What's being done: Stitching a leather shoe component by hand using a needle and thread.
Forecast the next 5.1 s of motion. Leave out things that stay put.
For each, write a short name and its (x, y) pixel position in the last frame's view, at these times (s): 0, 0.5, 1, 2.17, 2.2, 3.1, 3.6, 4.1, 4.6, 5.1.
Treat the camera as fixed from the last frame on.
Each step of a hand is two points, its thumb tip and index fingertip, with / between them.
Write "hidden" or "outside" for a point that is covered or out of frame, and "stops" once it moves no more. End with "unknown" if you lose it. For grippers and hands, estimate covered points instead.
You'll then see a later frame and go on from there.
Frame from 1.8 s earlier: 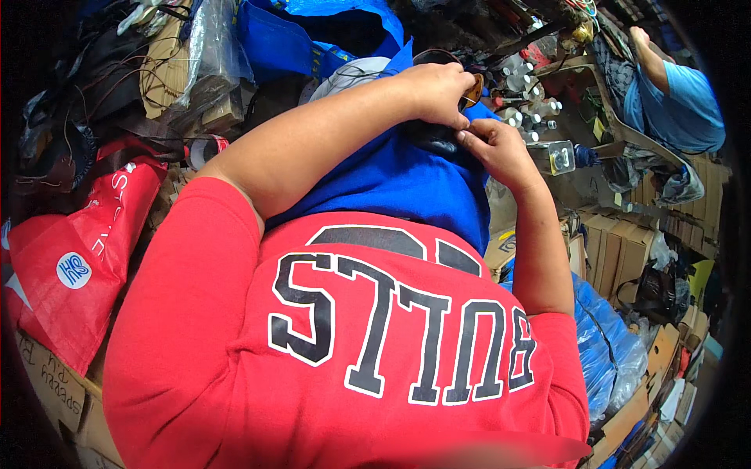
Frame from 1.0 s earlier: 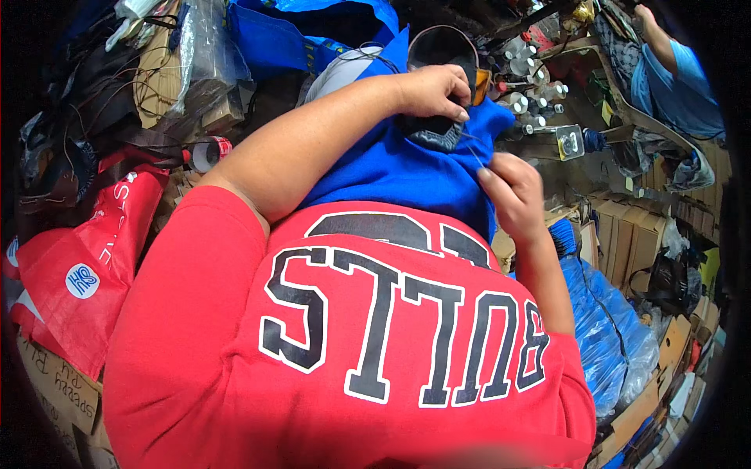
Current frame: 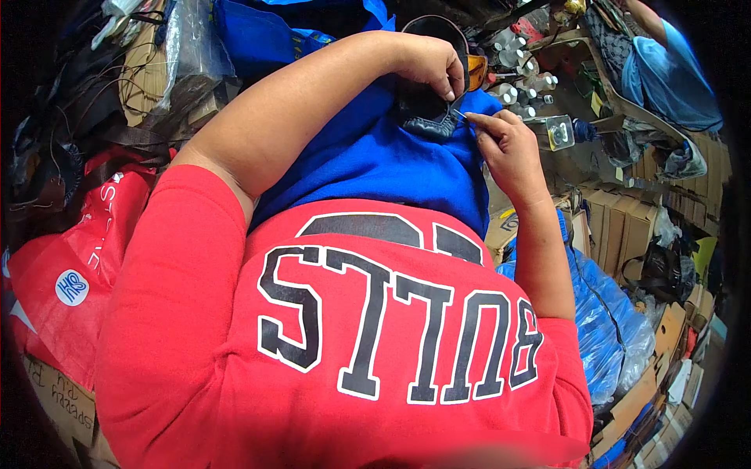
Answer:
black leather shoe upper: (429, 98) (429, 97) (430, 96) (435, 86) (435, 84) (438, 80) (437, 81) (437, 78) (438, 75) (432, 75)
left hand: (447, 102)/(454, 98) (449, 104)/(456, 99) (451, 105)/(458, 100) (415, 105)/(426, 103) (414, 100)/(425, 98) (448, 100)/(431, 89) (420, 106)/(423, 98) (432, 110)/(439, 97) (437, 115)/(438, 99) (464, 93)/(434, 99)
right hand: (480, 132)/(472, 116) (479, 123)/(469, 112) (471, 124)/(464, 112) (474, 126)/(460, 111) (475, 125)/(460, 110) (468, 124)/(458, 108) (471, 124)/(464, 106) (463, 123)/(458, 101) (456, 112)/(458, 106) (454, 110)/(460, 109)

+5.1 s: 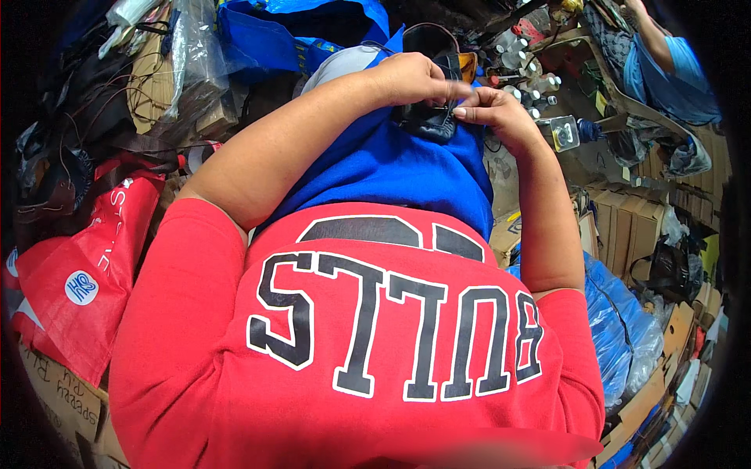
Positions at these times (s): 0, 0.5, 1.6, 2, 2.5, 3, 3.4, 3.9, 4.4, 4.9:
black leather shoe upper: (433, 80) (433, 83) (435, 78) (429, 84) (429, 84) (429, 84) (431, 100) stops
sewing needle with dark thread: (453, 111) (463, 110) (506, 119) (519, 122) (484, 130) (478, 118) (474, 109) (553, 137) (460, 114) (452, 112)
left hand: (466, 97)/(437, 103) (423, 103)/(423, 100) (435, 109)/(437, 104) (338, 73)/(336, 72) (357, 71)/(363, 70) (328, 29)/(334, 12) (450, 108)/(451, 88) (449, 110)/(447, 101) (447, 110)/(448, 104) (439, 111)/(450, 107)
right hand: (456, 114)/(463, 113) (470, 116)/(477, 116) (480, 114)/(475, 111) (527, 124)/(525, 127) (500, 135)/(500, 138) (531, 166)/(530, 156) (474, 111)/(471, 103) (536, 156)/(537, 150) (470, 118)/(467, 112) (463, 122)/(459, 113)

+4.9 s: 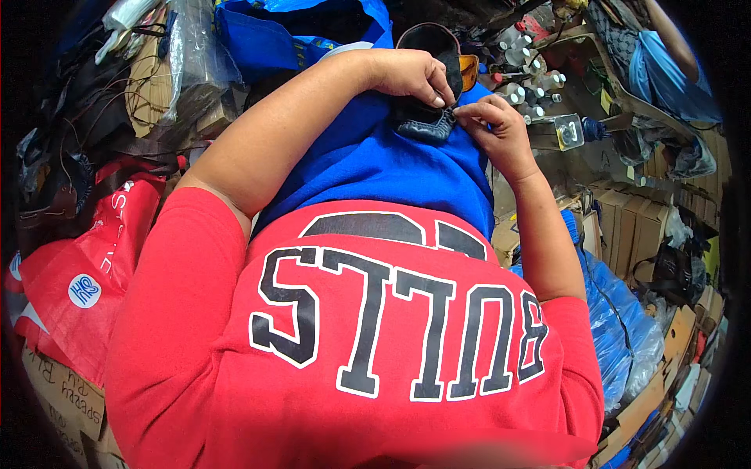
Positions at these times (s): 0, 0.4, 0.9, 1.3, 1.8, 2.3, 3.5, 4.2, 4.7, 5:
black leather shoe upper: (426, 101) (424, 102) (425, 103) (435, 89) (422, 86) (422, 86) (428, 104) stops
sewing needle with dark thread: (452, 111) (442, 101) (445, 97) (449, 113) (485, 135) (509, 152) (456, 119) (469, 125) (462, 119) (465, 121)
left hand: (438, 110)/(450, 106) (428, 110)/(443, 104) (431, 104)/(442, 94) (428, 101)/(445, 69) (359, 9)/(372, 36) (267, 8)/(252, 41) (461, 110)/(455, 94) (454, 107)/(448, 93) (452, 108)/(455, 99) (455, 110)/(458, 102)
right hand: (463, 121)/(459, 112) (463, 119)/(456, 117) (462, 116)/(451, 115) (460, 119)/(455, 112) (533, 150)/(518, 142) (504, 161)/(515, 175) (466, 122)/(473, 131) (489, 144)/(482, 133) (483, 136)/(475, 123) (485, 134)/(476, 123)

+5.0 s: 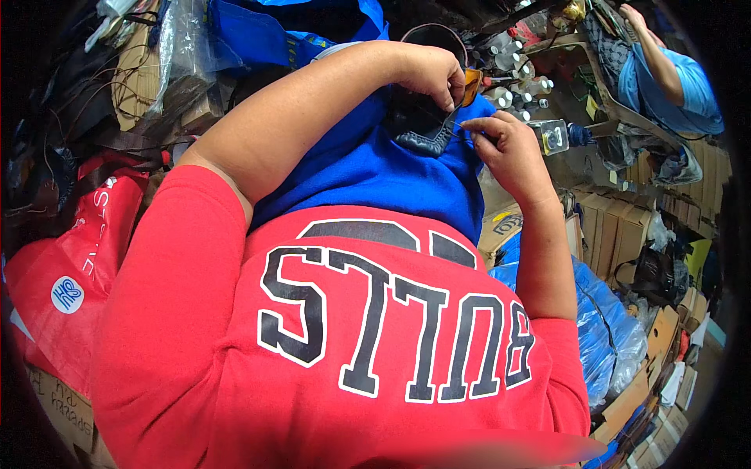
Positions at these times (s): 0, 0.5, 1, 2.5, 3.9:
black leather shoe upper: (426, 106) (425, 102) (429, 92) (432, 89) (434, 84)
sewing needle with dark thread: (456, 124) (450, 118) (440, 117) (451, 116) (468, 117)
sewing needle with dark thread: hidden hidden (425, 74) (433, 114) hidden
left hand: (447, 113)/(450, 105) (445, 111)/(448, 106) (392, 77)/(418, 74) (419, 119)/(429, 105) (430, 116)/(435, 113)
right hand: (476, 139)/(468, 127) (468, 130)/(460, 121) (463, 135)/(457, 122) (458, 133)/(452, 114) (471, 141)/(473, 142)

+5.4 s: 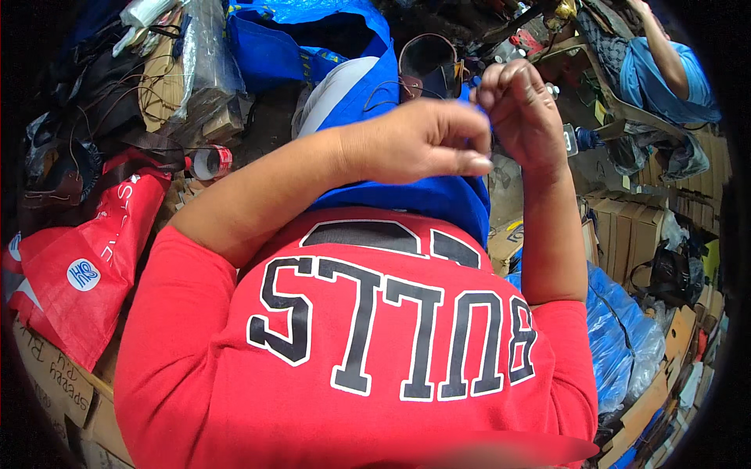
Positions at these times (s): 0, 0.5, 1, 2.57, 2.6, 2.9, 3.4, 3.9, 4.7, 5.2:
black leather shoe upper: (429, 75) (429, 75) (433, 102) (423, 114) (426, 111) (424, 94) (424, 94) (424, 94) (425, 107) (428, 106)
sewing needle with dark thread: hidden (579, 209) (461, 115) (442, 121) (445, 121) hidden hidden hidden hidden (458, 144)
left hand: (471, 168)/(468, 164) (65, 63)/(71, 55) (451, 114)/(454, 87) (432, 117)/(444, 99) (433, 113)/(447, 89) (376, 132)/(376, 113) outside/(357, 30) (370, 15)/(356, 26) (447, 111)/(446, 95) (454, 121)/(451, 103)
right hand: (528, 82)/(510, 87) (577, 216)/(580, 215) (470, 121)/(468, 114) (459, 129)/(451, 123) (459, 130)/(451, 122) (547, 137)/(532, 131) (495, 157)/(495, 165) (527, 161)/(502, 155) (477, 128)/(480, 126) (462, 156)/(481, 165)

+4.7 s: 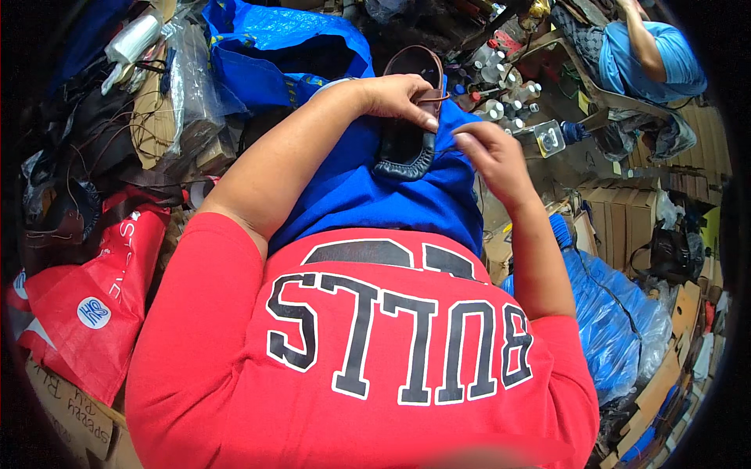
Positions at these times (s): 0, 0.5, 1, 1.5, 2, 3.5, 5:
sewing needle with dark thread: hidden (445, 158) (445, 143) (442, 143) (433, 140) (440, 140) (457, 140)
left hand: (432, 127)/(430, 110) (440, 135)/(436, 117) (429, 133)/(436, 122) (433, 130)/(436, 122) (439, 136)/(443, 123) (405, 135)/(416, 133) (407, 142)/(406, 137)
right hand: (463, 140)/(465, 137) (451, 169)/(469, 176) (463, 157)/(457, 148) (463, 152)/(455, 142) (446, 150)/(445, 143) (457, 150)/(443, 140) (456, 149)/(457, 149)

